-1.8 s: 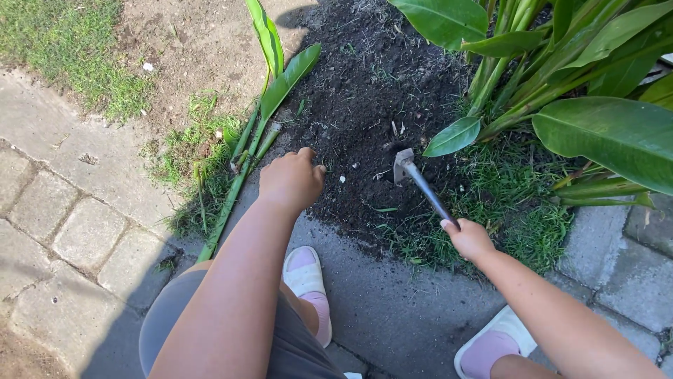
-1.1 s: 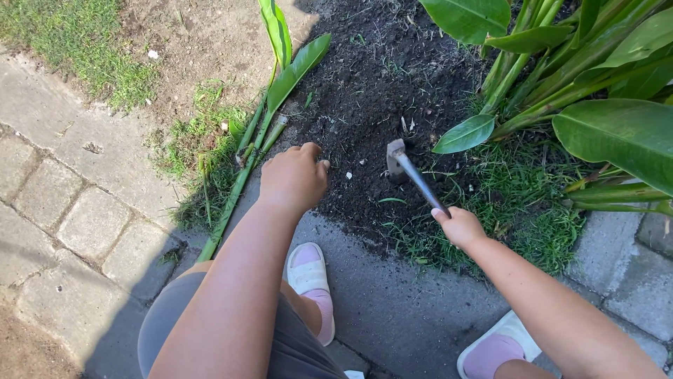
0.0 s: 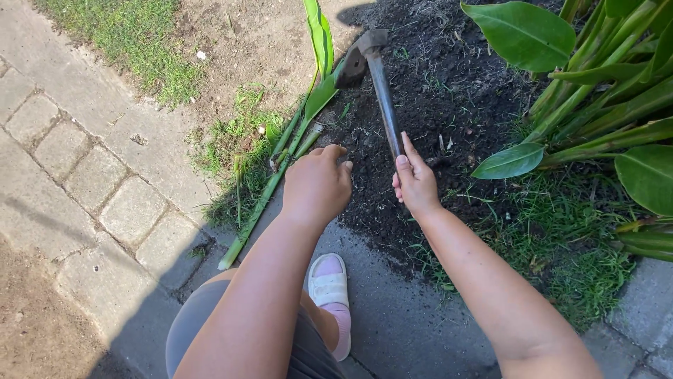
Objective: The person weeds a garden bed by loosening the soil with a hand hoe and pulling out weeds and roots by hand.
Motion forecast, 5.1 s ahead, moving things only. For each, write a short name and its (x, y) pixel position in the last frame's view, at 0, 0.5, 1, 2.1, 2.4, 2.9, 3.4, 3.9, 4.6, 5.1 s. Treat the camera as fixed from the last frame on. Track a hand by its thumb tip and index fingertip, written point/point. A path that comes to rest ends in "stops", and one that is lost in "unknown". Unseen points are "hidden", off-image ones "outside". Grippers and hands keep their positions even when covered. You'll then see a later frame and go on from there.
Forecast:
metal hand hoe: (383, 95) (402, 162) (379, 89) (367, 151) (378, 143) (359, 133) (379, 127) (357, 166) (349, 88) (363, 168)
left hand: (348, 164)/(341, 153) (344, 159)/(336, 149) (318, 133)/(311, 121) (320, 150)/(309, 140) (324, 154)/(316, 147) (334, 152)/(325, 142) (332, 147)/(325, 139) (322, 125)/(318, 119) (309, 104)/(312, 97) (336, 158)/(333, 151)
right hand: (400, 162)/(403, 140) (425, 195)/(427, 207) (383, 153)/(384, 157) (386, 179)/(393, 191) (405, 172)/(410, 190) (372, 166)/(377, 178) (407, 165)/(405, 186) (377, 192)/(385, 199) (367, 148)/(362, 164) (386, 194)/(395, 205)

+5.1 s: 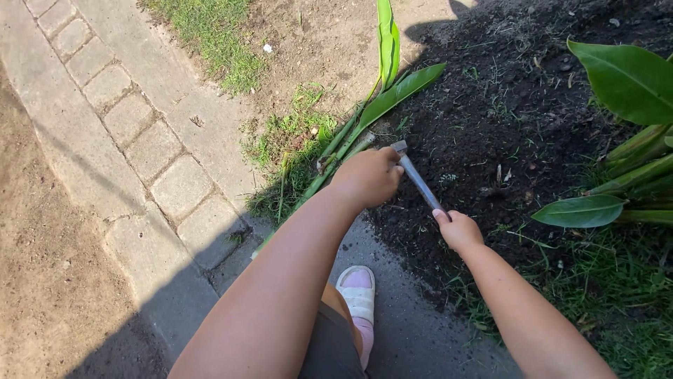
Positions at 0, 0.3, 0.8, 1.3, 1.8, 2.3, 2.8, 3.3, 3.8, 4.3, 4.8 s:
metal hand hoe: (416, 179) (434, 107) (399, 186) (425, 146) (400, 181) (420, 143) (400, 195) (435, 167) (392, 189) (434, 155) (408, 167)
left hand: (400, 169)/(397, 160) (394, 118)/(392, 108) (391, 119)/(393, 111) (396, 105)/(397, 95) (388, 108)/(390, 92) (380, 104)/(379, 89) (400, 125)/(397, 113) (407, 129)/(399, 120) (388, 116)/(386, 105) (388, 133)/(381, 124) (385, 126)/(381, 117)
right hand: (437, 211)/(444, 224) (455, 166)/(446, 185) (420, 215)/(428, 223) (456, 188)/(450, 208) (416, 208)/(423, 217) (449, 187)/(445, 209) (421, 220)/(427, 229) (469, 203)/(473, 219) (410, 215)/(418, 222) (466, 199)/(465, 220) (427, 197)/(436, 204)

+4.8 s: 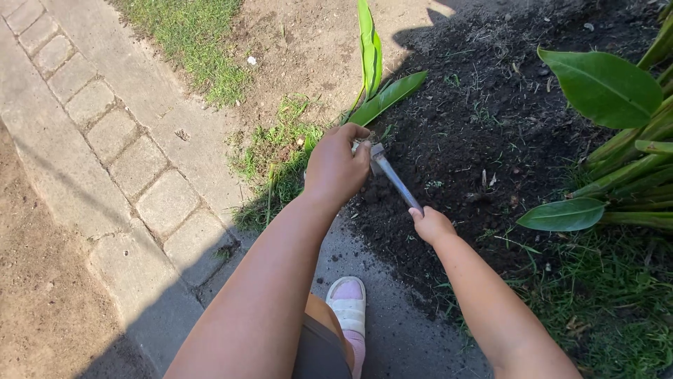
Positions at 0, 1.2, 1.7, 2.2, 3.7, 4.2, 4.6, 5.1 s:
metal hand hoe: (394, 179) (436, 209) (486, 90) (481, 184) (515, 49) (458, 161) (503, 41) (474, 162)
left hand: (368, 144)/(364, 135) (378, 142)/(374, 132) (378, 151)/(374, 140) (379, 153)/(376, 143) (388, 151)/(384, 139) (386, 158)/(383, 145) (383, 157)/(380, 144) (392, 171)/(389, 158)
right hand: (415, 208)/(424, 215) (462, 242)/(471, 256) (491, 165)/(479, 182) (485, 219)/(481, 237) (504, 105)/(487, 120) (464, 194)/(465, 211) (506, 99)/(486, 115) (475, 192)/(471, 210)

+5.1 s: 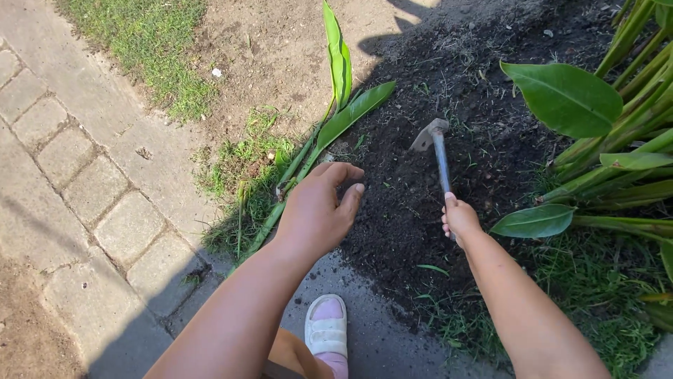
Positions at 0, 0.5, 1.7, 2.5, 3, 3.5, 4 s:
metal hand hoe: (442, 165) (494, 61) (477, 184) (452, 229) (464, 204) (502, 223) (484, 177)
left hand: (361, 190)/(357, 175) (362, 182)/(358, 167) (360, 178)/(358, 165) (365, 170)/(360, 156) (373, 176)/(369, 163) (373, 181)/(369, 167) (371, 181)/(368, 168)
right hand: (444, 195)/(441, 212) (468, 124)/(473, 128) (467, 213)/(463, 227) (460, 260)/(454, 276) (461, 243)/(458, 259) (479, 252)/(476, 266) (469, 220)/(469, 233)

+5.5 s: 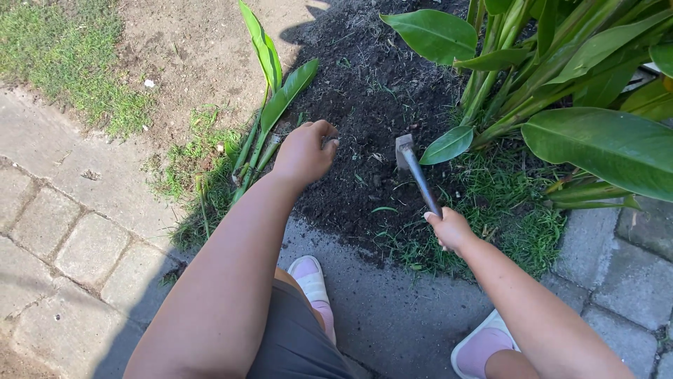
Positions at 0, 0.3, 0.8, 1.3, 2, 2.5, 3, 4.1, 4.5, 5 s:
metal hand hoe: (417, 176) (454, 174) (457, 187) (454, 182) (458, 185) (458, 185) (456, 184) (458, 185) stops
bunch of weeds and roots: hidden (404, 179) (404, 179) (404, 179) (388, 173) (404, 190) (393, 166) (381, 167) (339, 156) (353, 180)
left hand: (336, 142)/(333, 135) (338, 184)/(337, 178) (393, 192)/(391, 170) (394, 189)/(395, 185) (384, 188)/(380, 188) (397, 195)/(392, 193) (391, 177)/(386, 180) (376, 170)/(376, 167) (337, 157)/(331, 164) (355, 179)/(348, 183)
right hand: (426, 216)/(433, 223) (456, 208)/(460, 217) (469, 211)/(472, 197) (471, 206)/(472, 194) (471, 207)/(472, 197) (471, 210)/(473, 198) (471, 209)/(472, 197) (472, 211)/(472, 201) stops

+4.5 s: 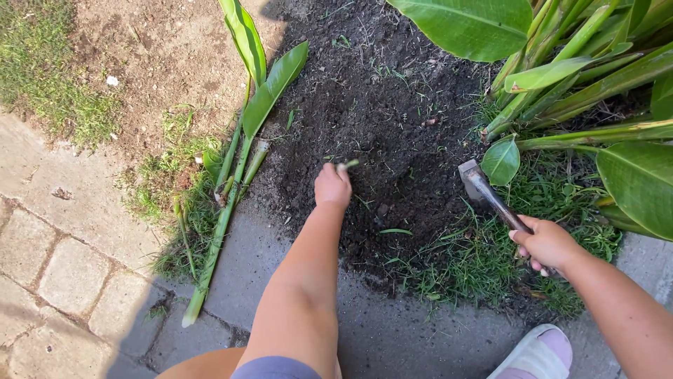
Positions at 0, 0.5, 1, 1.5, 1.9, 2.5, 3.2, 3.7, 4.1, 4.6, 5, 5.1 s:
metal hand hoe: (495, 200) (497, 205) (499, 204) (493, 208) (382, 142) (390, 174) (401, 201) (412, 192) (394, 180) (436, 233) (381, 205) (376, 183)
bunch of weeds and roots: (346, 165) (364, 194) (348, 174) hidden hidden hidden hidden hidden hidden hidden hidden hidden
left hand: (343, 163)/(336, 170) (367, 190)/(358, 193) (346, 171)/(339, 175) (253, 177)/(236, 160) (334, 206)/(325, 180) (293, 216)/(278, 191) (298, 215)/(286, 186) (287, 216)/(278, 186) stops
right hand: (512, 237)/(511, 218) (512, 239)/(512, 220) (517, 239)/(515, 221) (504, 246)/(509, 218) (408, 192)/(410, 158) (411, 219)/(413, 214) (415, 237)/(412, 253) (440, 244)/(444, 255) (411, 215)/(413, 232) (468, 266)/(467, 287) (403, 233)/(400, 251) (395, 214)/(389, 231)

